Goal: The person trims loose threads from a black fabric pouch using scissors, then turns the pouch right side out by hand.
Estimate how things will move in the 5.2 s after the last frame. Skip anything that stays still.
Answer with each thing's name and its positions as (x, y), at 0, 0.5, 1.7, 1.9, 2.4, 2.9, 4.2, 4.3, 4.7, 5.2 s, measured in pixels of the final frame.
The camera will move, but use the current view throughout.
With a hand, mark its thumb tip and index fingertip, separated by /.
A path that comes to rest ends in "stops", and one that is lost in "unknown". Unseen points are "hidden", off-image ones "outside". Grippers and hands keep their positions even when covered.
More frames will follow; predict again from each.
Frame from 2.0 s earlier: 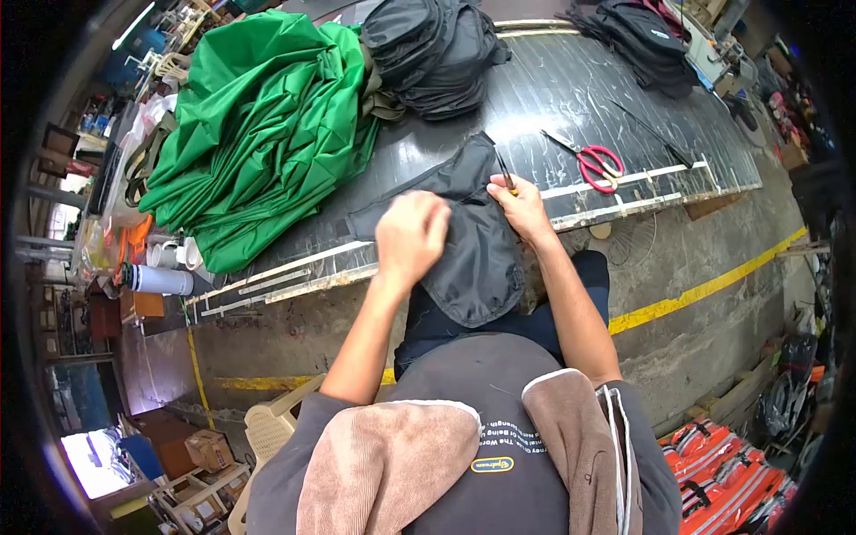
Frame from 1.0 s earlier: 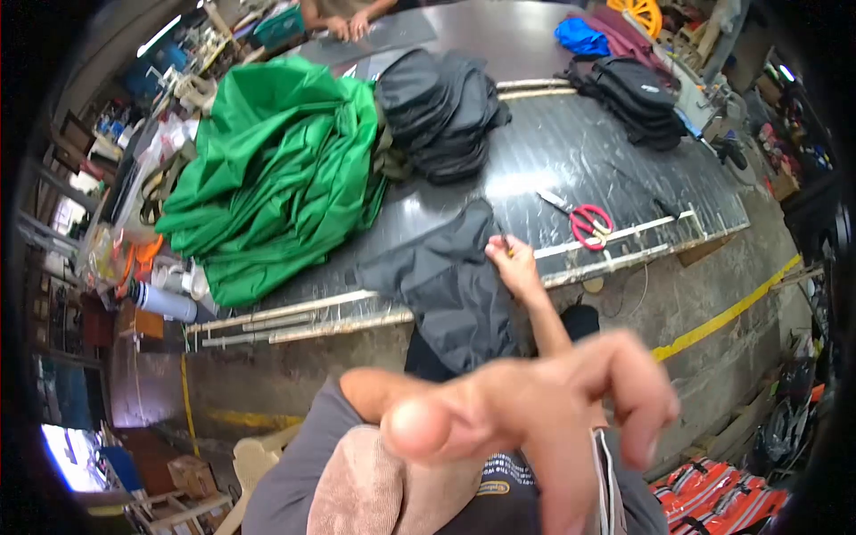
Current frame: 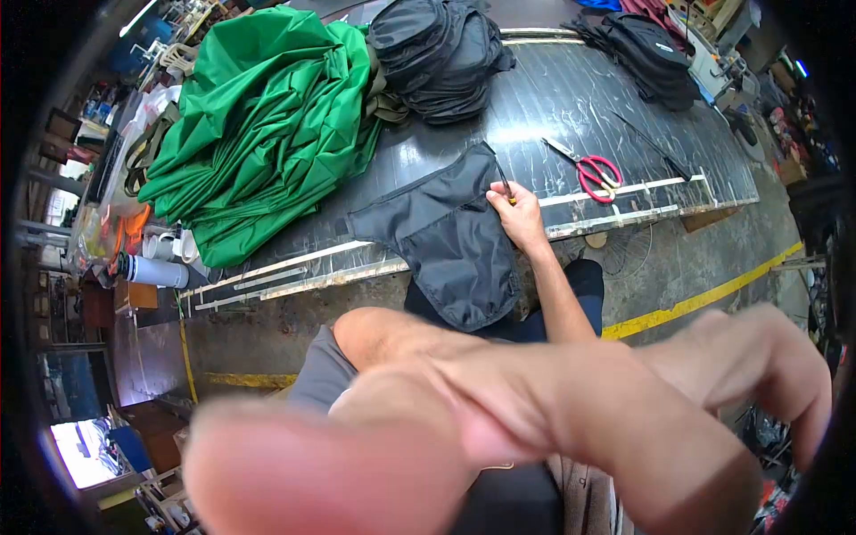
black fabric pouch: (452, 238) (445, 241) (451, 242) (466, 224) (472, 195) (470, 199) stops
small thread snips: (506, 185) (520, 239) (518, 235) (526, 208) (433, 202) (410, 239) hidden hidden (594, 233) (582, 251)
left hand: (447, 448)/(603, 507) (365, 203)/(352, 204) (343, 228)/(343, 226) (350, 233)/(348, 238) (365, 231)/(372, 231) (373, 239)/(368, 248) (283, 533)/(144, 476) outside/(122, 481) outside/(329, 525) (572, 312)/(580, 255)
right hand: (488, 193)/(491, 190) (498, 241)/(512, 242) (504, 239)/(513, 239) (515, 211)/(523, 205) (436, 210)/(449, 199) (408, 250)/(420, 234) (574, 189)/(575, 185) (593, 205)/(597, 201) (585, 231)/(583, 242) (566, 244)/(557, 259)

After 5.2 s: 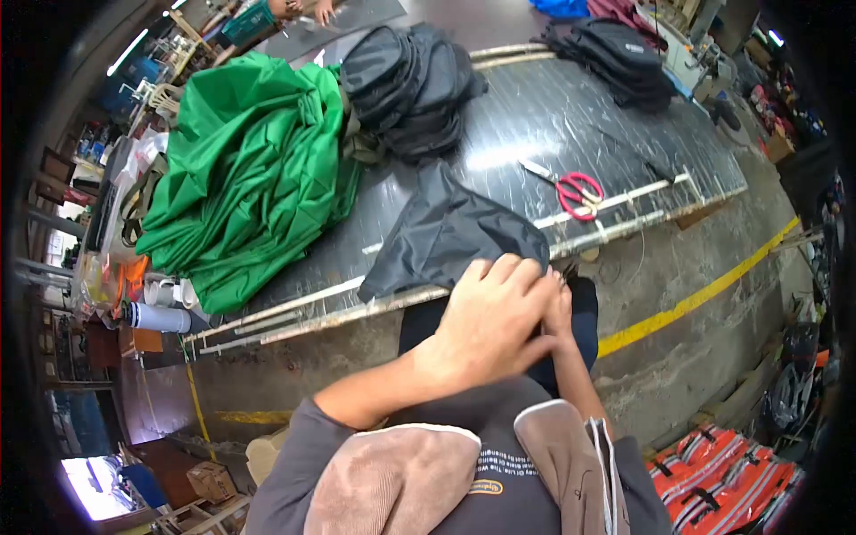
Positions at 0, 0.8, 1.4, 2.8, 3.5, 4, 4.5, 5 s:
black fabric pouch: (448, 234) (460, 217) (465, 236) (463, 224) (457, 240) (455, 253) (448, 259) (465, 266)
small thread snips: (567, 273) (581, 279) (550, 280) (518, 292) (527, 290) (532, 302) hidden hidden
left hand: (550, 343)/(552, 288) (393, 191)/(398, 179) (374, 240)/(371, 230) (476, 274)/(473, 259) (479, 279)/(476, 276) (501, 284)/(474, 295) (490, 291)/(471, 304) (459, 286)/(442, 308)
right hand: (550, 268)/(542, 283) (558, 259)/(556, 273) (536, 269)/(526, 279) (495, 286)/(494, 299) (503, 282)/(507, 295) (504, 293)/(506, 296) (505, 288)/(509, 301) (536, 268)/(538, 274)

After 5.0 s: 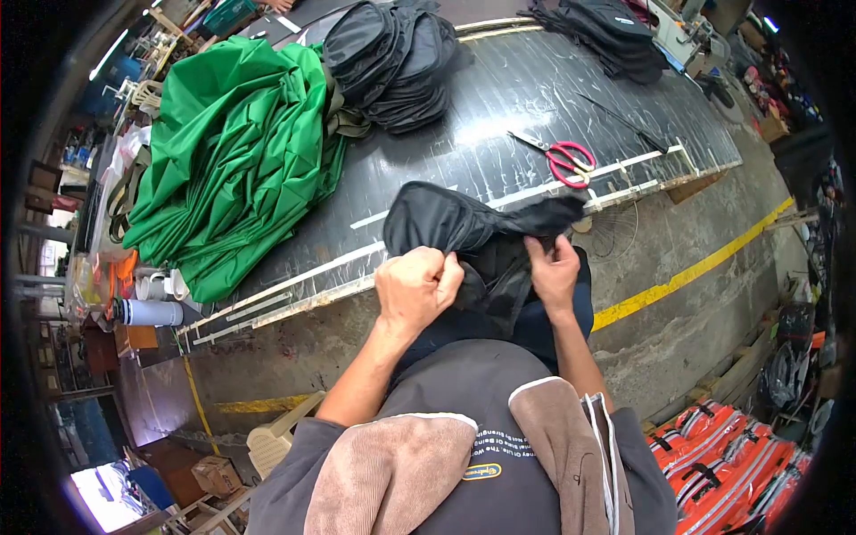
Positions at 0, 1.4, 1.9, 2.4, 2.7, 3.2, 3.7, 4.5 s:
black fabric pouch: (455, 234) (433, 241) (415, 245) (406, 236) stops
small thread snips: hidden (514, 268) (511, 266) (508, 264) (506, 263) (487, 255) (482, 254) (495, 264)
left hand: (450, 254)/(433, 278) (396, 266)/(386, 271) (417, 298)/(408, 283) (449, 277)/(458, 258) (443, 277)/(457, 262) (447, 281)/(462, 263) (446, 280)/(462, 263) (459, 259)/(459, 252)
right hand: (529, 236)/(532, 242) (480, 268)/(501, 278) (522, 237)/(521, 238) (492, 260)/(500, 256) (488, 263)/(499, 260) (491, 262)/(497, 247) (486, 262)/(491, 247) (492, 269)/(498, 253)

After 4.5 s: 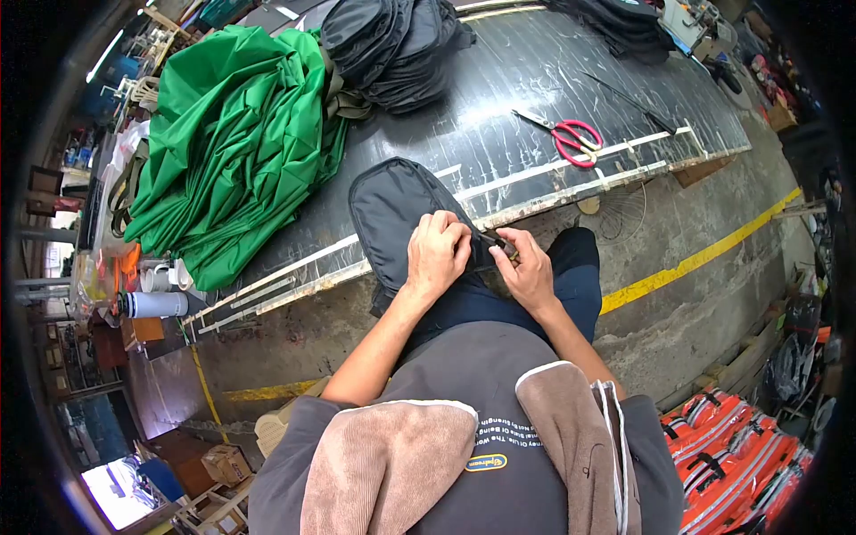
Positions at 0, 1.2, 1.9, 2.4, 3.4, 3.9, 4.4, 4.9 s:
black fabric pouch: (405, 217) (409, 223) (400, 224) (377, 226) hidden hidden hidden hidden
small thread snips: (500, 243) (509, 219) (526, 182) (526, 182) (509, 193) (508, 160) (512, 162) (504, 179)
left hand: (463, 239)/(463, 232) (404, 258)/(407, 280) (410, 277)/(434, 289) (374, 256)/(393, 235) unknown
right hand: (497, 249)/(504, 233) (507, 226)/(514, 212) (455, 259)/(443, 246) (434, 249)/(420, 241) (505, 197)/(510, 182) (518, 160)/(509, 163) (490, 168)/(486, 180) (486, 183)/(490, 179)

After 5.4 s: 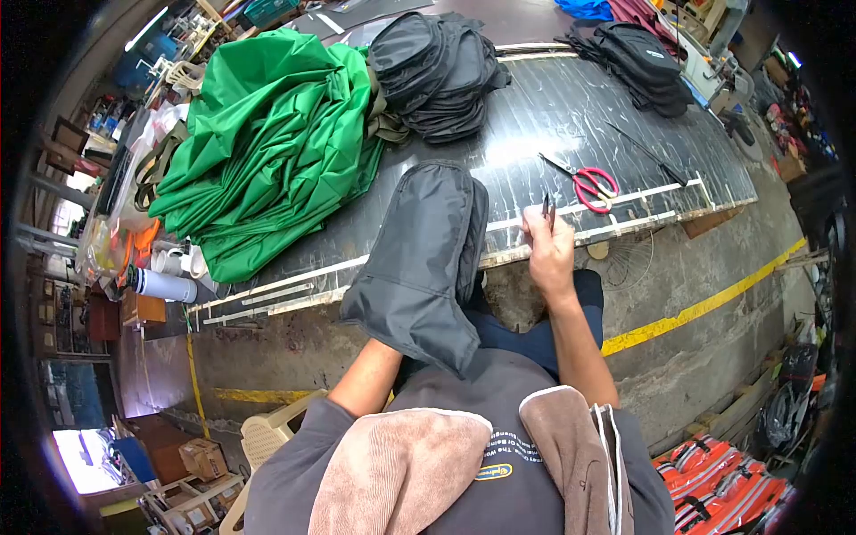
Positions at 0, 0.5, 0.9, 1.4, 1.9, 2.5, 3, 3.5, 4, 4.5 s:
black fabric pouch: hidden hidden hidden hidden (395, 268) (404, 280) (397, 275) (424, 278) (415, 295) (423, 283)
small thread snips: (546, 206) (508, 250) (584, 207) (560, 203) (566, 212) stops
right hand: (521, 215)/(520, 230) (494, 248)/(494, 239) (573, 210)/(590, 192) (563, 216)/(572, 198) (490, 219)/(488, 211) (452, 253)/(436, 235) (584, 159)/(586, 146) (504, 188)/(491, 197) (467, 212)/(464, 221) (454, 203)/(466, 226)

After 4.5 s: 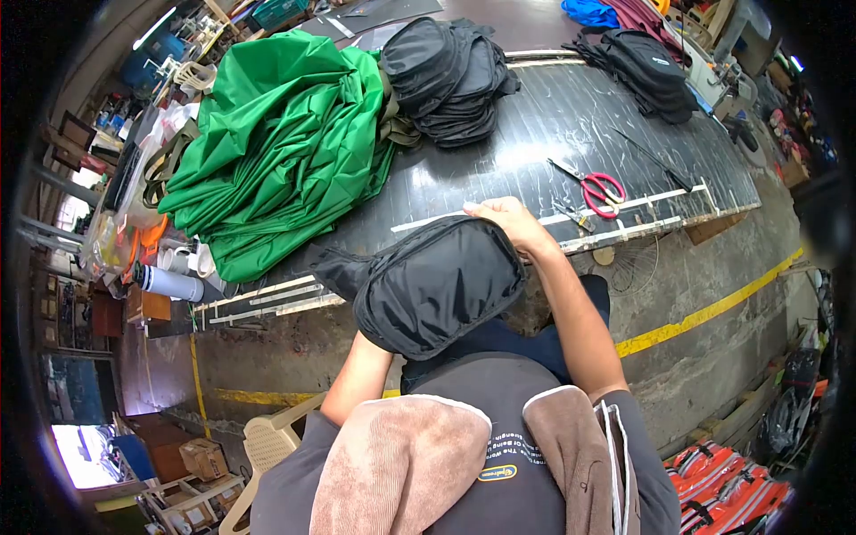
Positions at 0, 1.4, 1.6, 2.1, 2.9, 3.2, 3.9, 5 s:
black fabric pouch: (435, 285) (436, 285) (442, 279) (449, 273) (423, 258) (433, 258) (461, 304) (489, 252)
left hand: (439, 275)/(434, 242) (421, 275)/(420, 243) (430, 275)/(429, 245) (470, 274)/(464, 233) (460, 256)/(452, 217) (467, 264)/(460, 225) (464, 317)/(456, 287) (536, 233)/(532, 210)
right hand: (467, 206)/(478, 229) (474, 220)/(478, 235) (481, 209)/(487, 230) (529, 177)/(517, 188) (493, 246)/(495, 225) (503, 229)/(516, 191) (483, 225)/(484, 226) (564, 185)/(563, 188)

